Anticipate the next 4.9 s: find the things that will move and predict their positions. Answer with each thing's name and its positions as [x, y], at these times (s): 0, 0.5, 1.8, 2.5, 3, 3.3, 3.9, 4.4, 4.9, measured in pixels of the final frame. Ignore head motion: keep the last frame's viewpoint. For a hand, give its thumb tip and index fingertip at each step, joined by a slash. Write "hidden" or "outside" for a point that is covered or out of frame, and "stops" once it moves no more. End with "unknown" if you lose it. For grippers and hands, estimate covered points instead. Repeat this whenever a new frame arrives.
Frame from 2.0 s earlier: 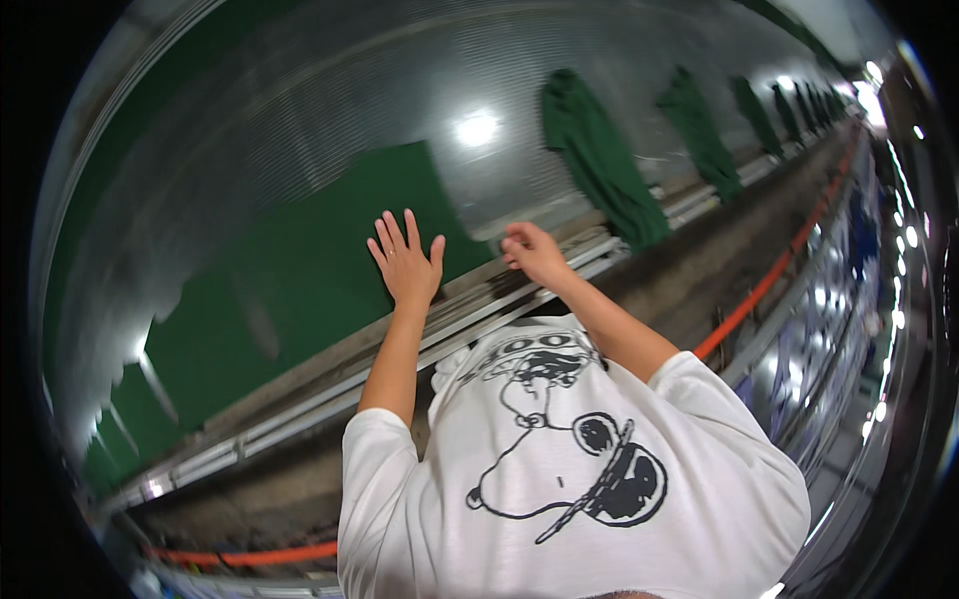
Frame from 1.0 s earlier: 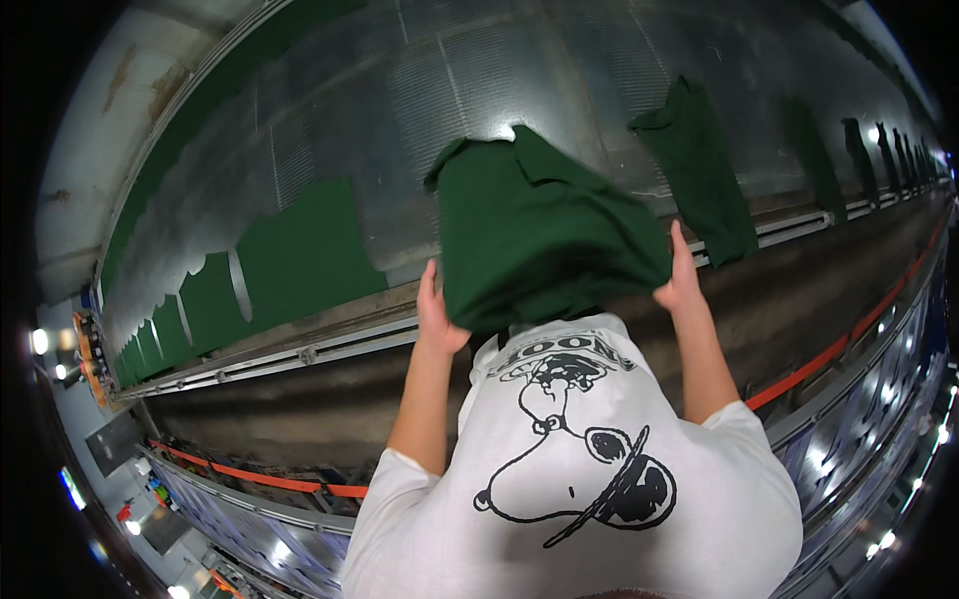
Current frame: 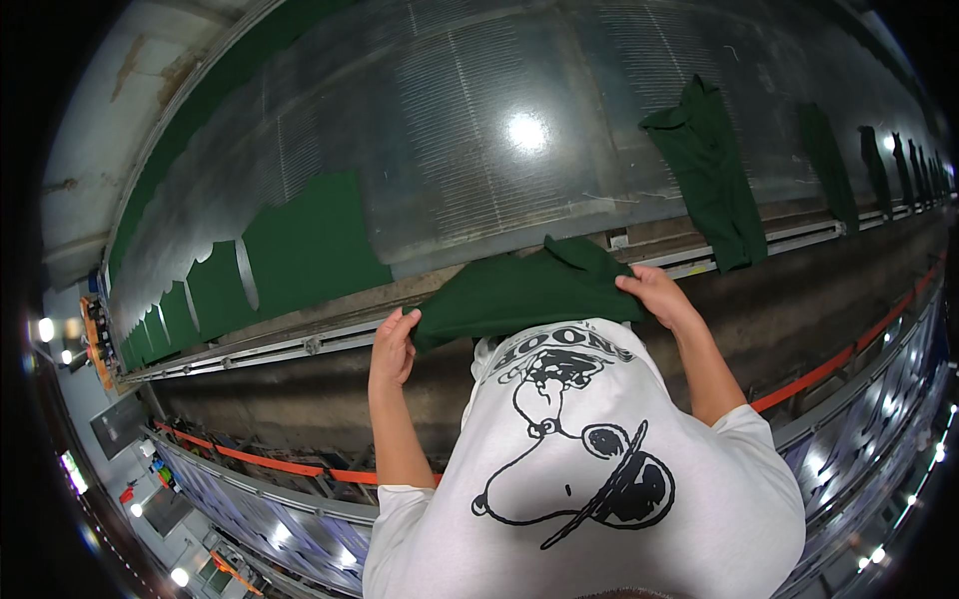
green shirt fabric panel: [524, 292] [495, 218] [498, 194] [500, 200] [502, 204] stops
left hand: [414, 311]/[416, 312] [329, 207]/[337, 209] [388, 230]/[393, 235] [390, 232]/[394, 238] [390, 235]/[394, 241] [391, 234]/[395, 240] [393, 232]/[396, 239] [539, 168]/[513, 126] [474, 179]/[443, 148]
right hand: [620, 277]/[614, 278] [642, 135]/[631, 141] [610, 174]/[608, 180] [612, 182]/[610, 188] [612, 182]/[610, 189] [611, 184]/[610, 189] [610, 185]/[608, 190] [612, 189]/[615, 189] [609, 201]/[618, 199]

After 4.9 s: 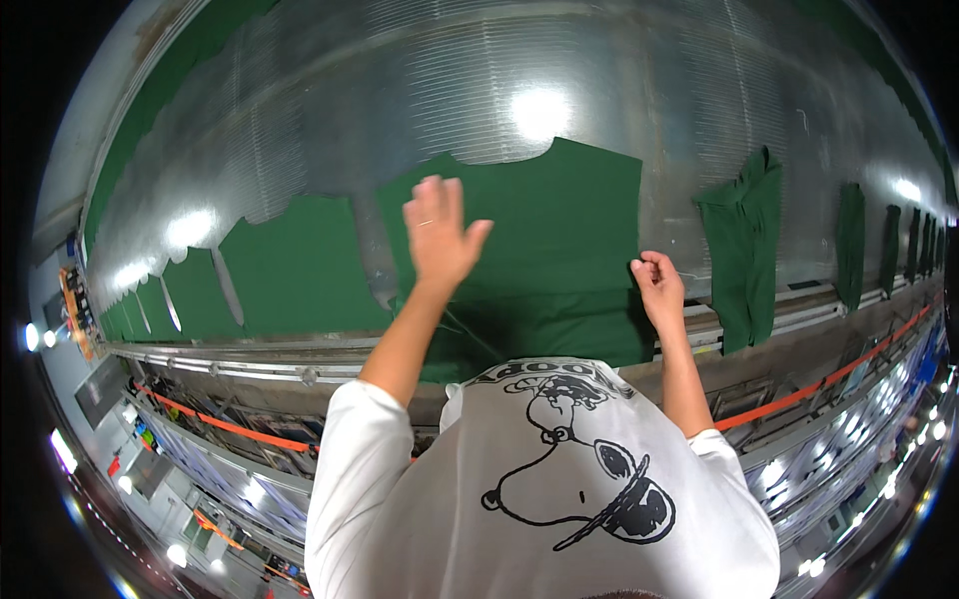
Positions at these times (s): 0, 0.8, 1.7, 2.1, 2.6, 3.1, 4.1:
green shirt fabric panel: [524, 258] [515, 265] [529, 341] [542, 392] [515, 284] [525, 242] [530, 243]
left hand: [489, 225]/[454, 183] [409, 256]/[371, 237] [367, 414]/[364, 412] [359, 448]/[342, 429] [388, 344]/[390, 336] [470, 251]/[443, 222] [492, 275]/[473, 240]
right hand: [633, 265]/[642, 259] [673, 299]/[676, 291] [681, 388]/[682, 379] [679, 426]/[690, 410] [646, 334]/[646, 325] [640, 282]/[648, 282] [667, 306]/[672, 295]

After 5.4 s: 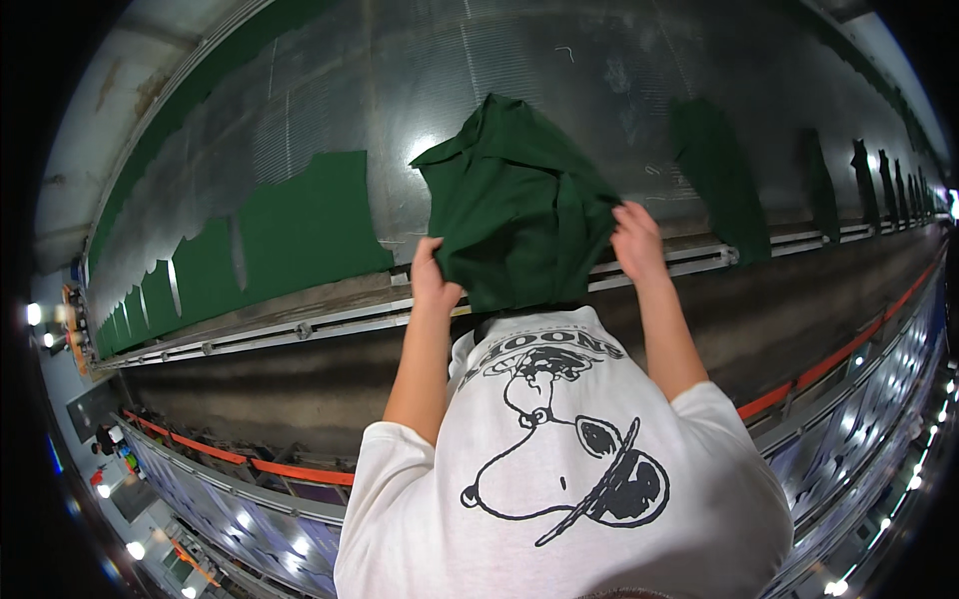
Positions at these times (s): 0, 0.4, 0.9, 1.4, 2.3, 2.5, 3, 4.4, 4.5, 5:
green shirt fabric panel: [514, 207] [535, 265] [537, 282] [500, 216] [500, 198] [500, 199] stops
left hand: [443, 239]/[452, 233] [430, 293]/[446, 288] [420, 294]/[426, 296] [340, 176]/[353, 181] [389, 192]/[395, 204] [389, 194]/[395, 208] stops
right hand: [613, 211]/[605, 202] [633, 261]/[621, 256] [648, 259]/[638, 263] [659, 145]/[650, 146] [605, 166]/[600, 169] [606, 168]/[601, 171] [607, 174]/[603, 178] [605, 182]/[601, 185] stops

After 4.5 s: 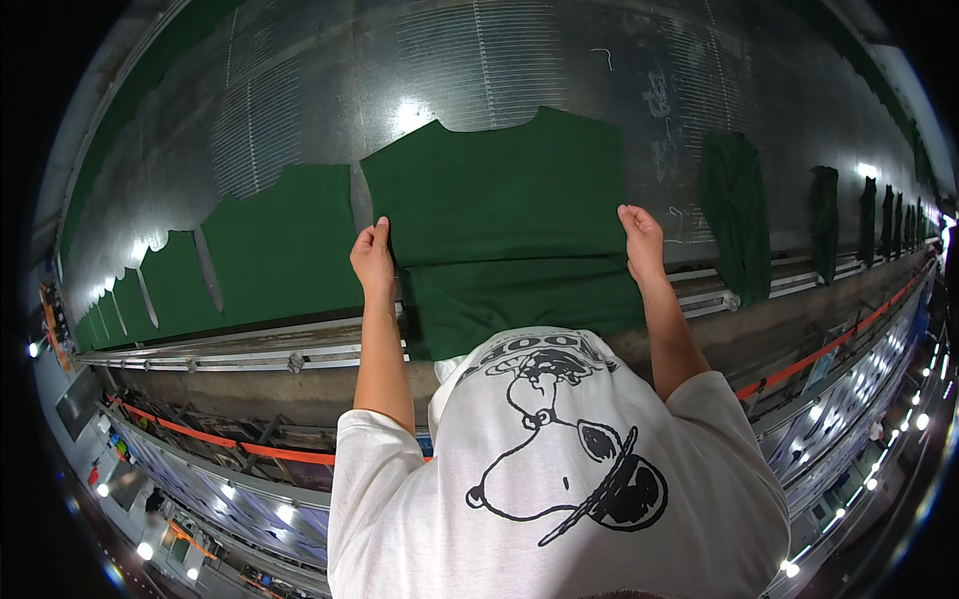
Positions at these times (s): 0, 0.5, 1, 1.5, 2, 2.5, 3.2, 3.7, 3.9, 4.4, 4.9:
green shirt fabric panel: [509, 229] [508, 228] [506, 232] [505, 221] [511, 229] [507, 230] [504, 365] [517, 273] [502, 224] [509, 202] [504, 202]
left hand: [381, 218]/[388, 230] [381, 216]/[388, 228] [509, 185]/[471, 144] [609, 206]/[597, 158] [407, 247]/[364, 230] [424, 340]/[425, 341] [376, 412]/[354, 388] [341, 331]/[341, 323] [381, 301]/[385, 294] [427, 256]/[402, 248] [422, 235]/[380, 222]
right hand: [622, 208]/[616, 207] [620, 207]/[615, 207] [627, 209]/[622, 212] [635, 222]/[633, 217] [662, 252]/[662, 246] [623, 314]/[622, 313] [689, 363]/[688, 361] [676, 313]/[674, 306] [621, 286]/[621, 271] [632, 256]/[638, 251] [629, 262]/[633, 265]

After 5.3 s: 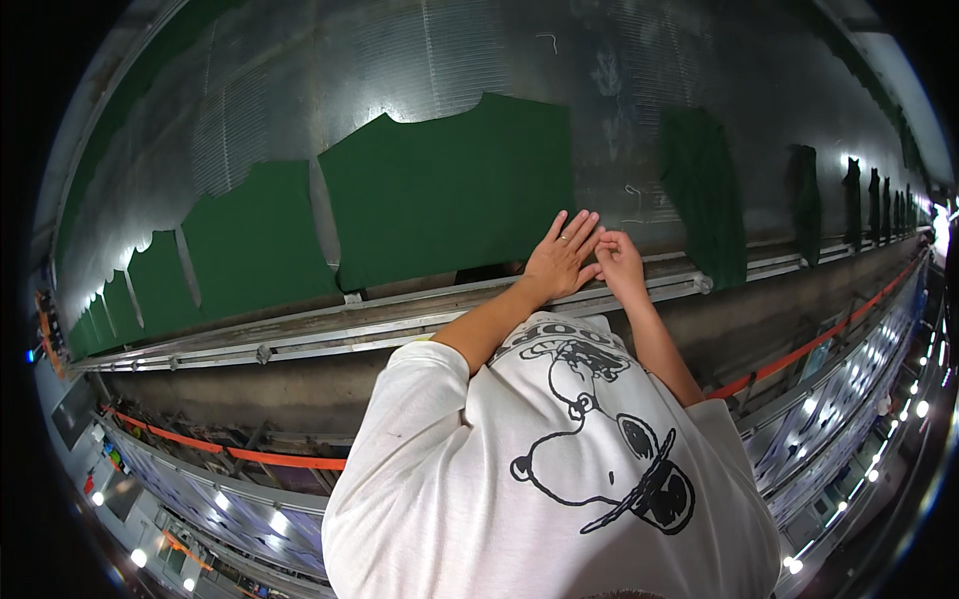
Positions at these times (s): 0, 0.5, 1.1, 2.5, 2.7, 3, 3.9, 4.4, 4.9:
green shirt fabric panel: [703, 192] [703, 192] [691, 194] [748, 279] [755, 231] [700, 191] [684, 197] stops
left hand: [593, 268]/[595, 225] [383, 215]/[348, 202] [682, 238]/[657, 245] [670, 254]/[668, 251] [675, 174]/[675, 183] [608, 149]/[612, 168] [593, 165]/[594, 180] stops
right hand: [599, 248]/[600, 240] [686, 279]/[690, 269] [723, 229]/[727, 229] [805, 243]/[801, 243] [819, 202]/[814, 200] [771, 176]/[762, 177] [752, 193]/[744, 194] stops

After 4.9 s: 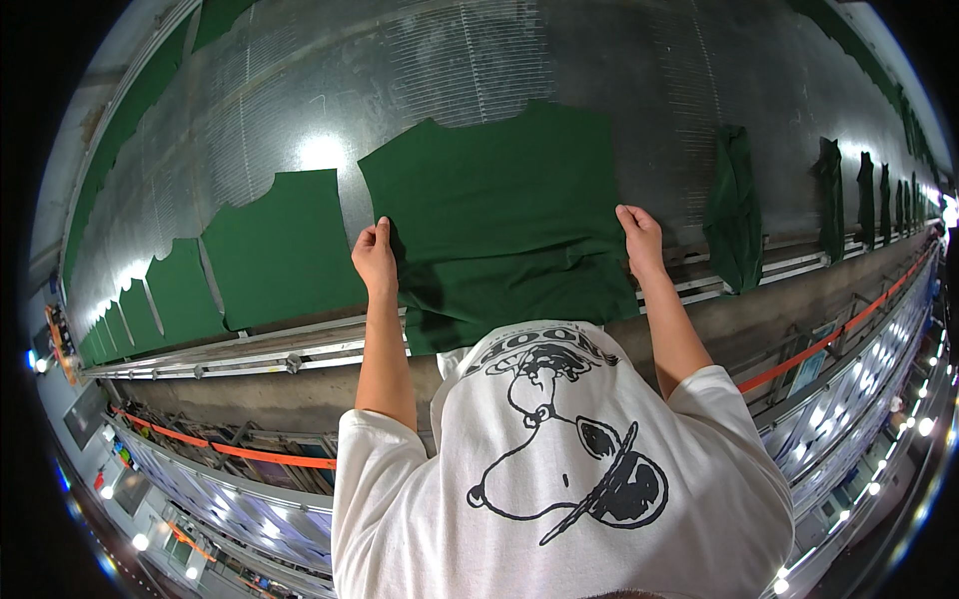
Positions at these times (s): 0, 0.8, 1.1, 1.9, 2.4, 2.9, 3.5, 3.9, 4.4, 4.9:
green shirt fabric panel: [505, 226] [505, 226] [504, 225] [512, 221] [507, 224] [507, 224] [506, 289] [499, 323] [507, 277] [509, 199]
left hand: [382, 219]/[387, 231] [381, 218]/[386, 231] [394, 211]/[372, 213] [516, 143]/[487, 104] [467, 192]/[438, 160] [387, 342]/[381, 345] [376, 384]/[369, 389] [368, 418]/[349, 397] [348, 350]/[351, 339] [427, 252]/[415, 247]
right hand: [620, 207]/[615, 208] [618, 209]/[614, 211] [618, 208]/[614, 213] [621, 222]/[621, 219] [653, 238]/[649, 238] [621, 321]/[621, 319] [679, 334]/[678, 306] [673, 373]/[682, 349] [694, 318]/[686, 305] [631, 245]/[636, 244]

